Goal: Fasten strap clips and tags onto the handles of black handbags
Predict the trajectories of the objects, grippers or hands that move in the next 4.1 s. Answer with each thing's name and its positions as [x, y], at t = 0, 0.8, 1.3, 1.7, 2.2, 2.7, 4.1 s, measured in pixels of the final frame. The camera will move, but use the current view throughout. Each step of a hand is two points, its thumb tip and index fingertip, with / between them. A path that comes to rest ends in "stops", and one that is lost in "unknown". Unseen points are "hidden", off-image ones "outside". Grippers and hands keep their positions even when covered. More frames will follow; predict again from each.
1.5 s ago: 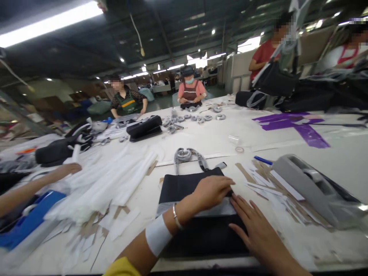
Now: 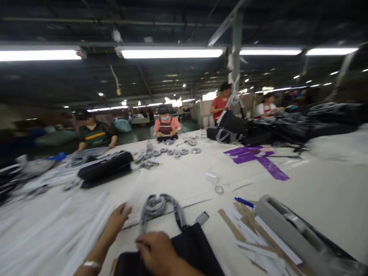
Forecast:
black handbag with gold clasp and plastic-covered flap: [189, 254] outside outside outside outside outside outside
long white protective strip: [135, 195] [51, 271] outside outside outside outside outside
left hand: [132, 207]/[132, 205] outside outside outside outside outside outside

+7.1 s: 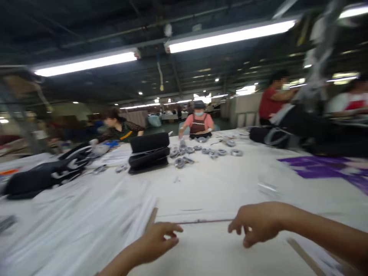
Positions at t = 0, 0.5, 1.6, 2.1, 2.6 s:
left hand: [177, 241]/[183, 232] outside unknown
right hand: [251, 251]/[232, 236] outside outside outside outside

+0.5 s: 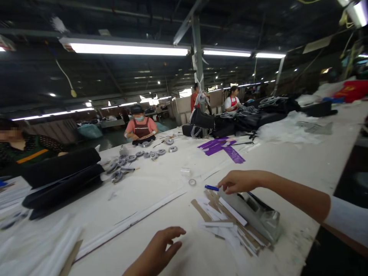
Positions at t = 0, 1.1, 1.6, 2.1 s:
right hand: [228, 194]/[218, 189] [263, 187]/[256, 186] stops

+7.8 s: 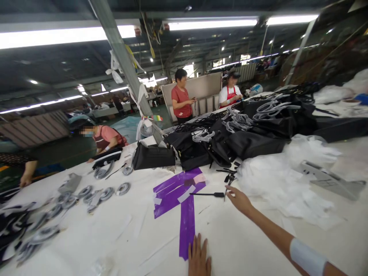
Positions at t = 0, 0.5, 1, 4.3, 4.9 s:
soft black handbag with wrapped handles: [240, 143] [219, 147] [229, 147] [296, 263] [299, 254]
right hand: [227, 192]/[224, 187] [211, 153]/[215, 149] [232, 134]/[237, 137] [330, 178]/[326, 176] [314, 206]/[311, 211]

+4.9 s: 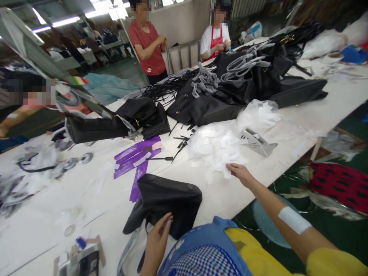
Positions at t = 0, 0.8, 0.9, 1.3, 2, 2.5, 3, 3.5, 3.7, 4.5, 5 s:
soft black handbag with wrapped handles: [168, 202] [169, 202] [170, 202] [169, 204] [150, 222] [149, 221] [150, 222] [150, 223] [149, 224] [151, 221] [154, 219]
small white protective sleeve: [228, 172] outside outside outside outside outside outside outside outside [126, 272] [132, 270]
left hand: [171, 220]/[172, 213] [132, 257]/[135, 257] [131, 261]/[134, 266] [122, 268]/[127, 263] outside outside outside/[129, 275] outside/[132, 271] outside/[132, 273] outside/[133, 262] outside/[137, 264]
right hand: [225, 165]/[224, 168] [158, 242]/[160, 238] [151, 244]/[154, 235] [142, 243]/[145, 244] outside/[136, 263] [133, 253]/[142, 240] [123, 274]/[132, 258] [130, 260]/[131, 259] [129, 262]/[133, 263] [126, 263]/[133, 253] [128, 260]/[133, 255]

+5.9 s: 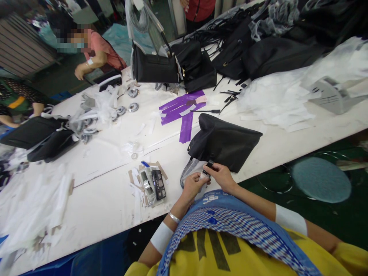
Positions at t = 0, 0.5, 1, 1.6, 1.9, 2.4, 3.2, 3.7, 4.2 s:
small white protective sleeve: [203, 178] [201, 177] [202, 177] [203, 177] [203, 177] [202, 176] [204, 175] [205, 173] [203, 168]
left hand: [209, 179]/[208, 179] [205, 179]/[206, 178] [207, 182]/[206, 178] [207, 180]/[206, 178] [207, 180]/[206, 178] [206, 179]/[205, 175] [208, 178]/[207, 174] [207, 174]/[208, 172] [207, 166]/[209, 167]

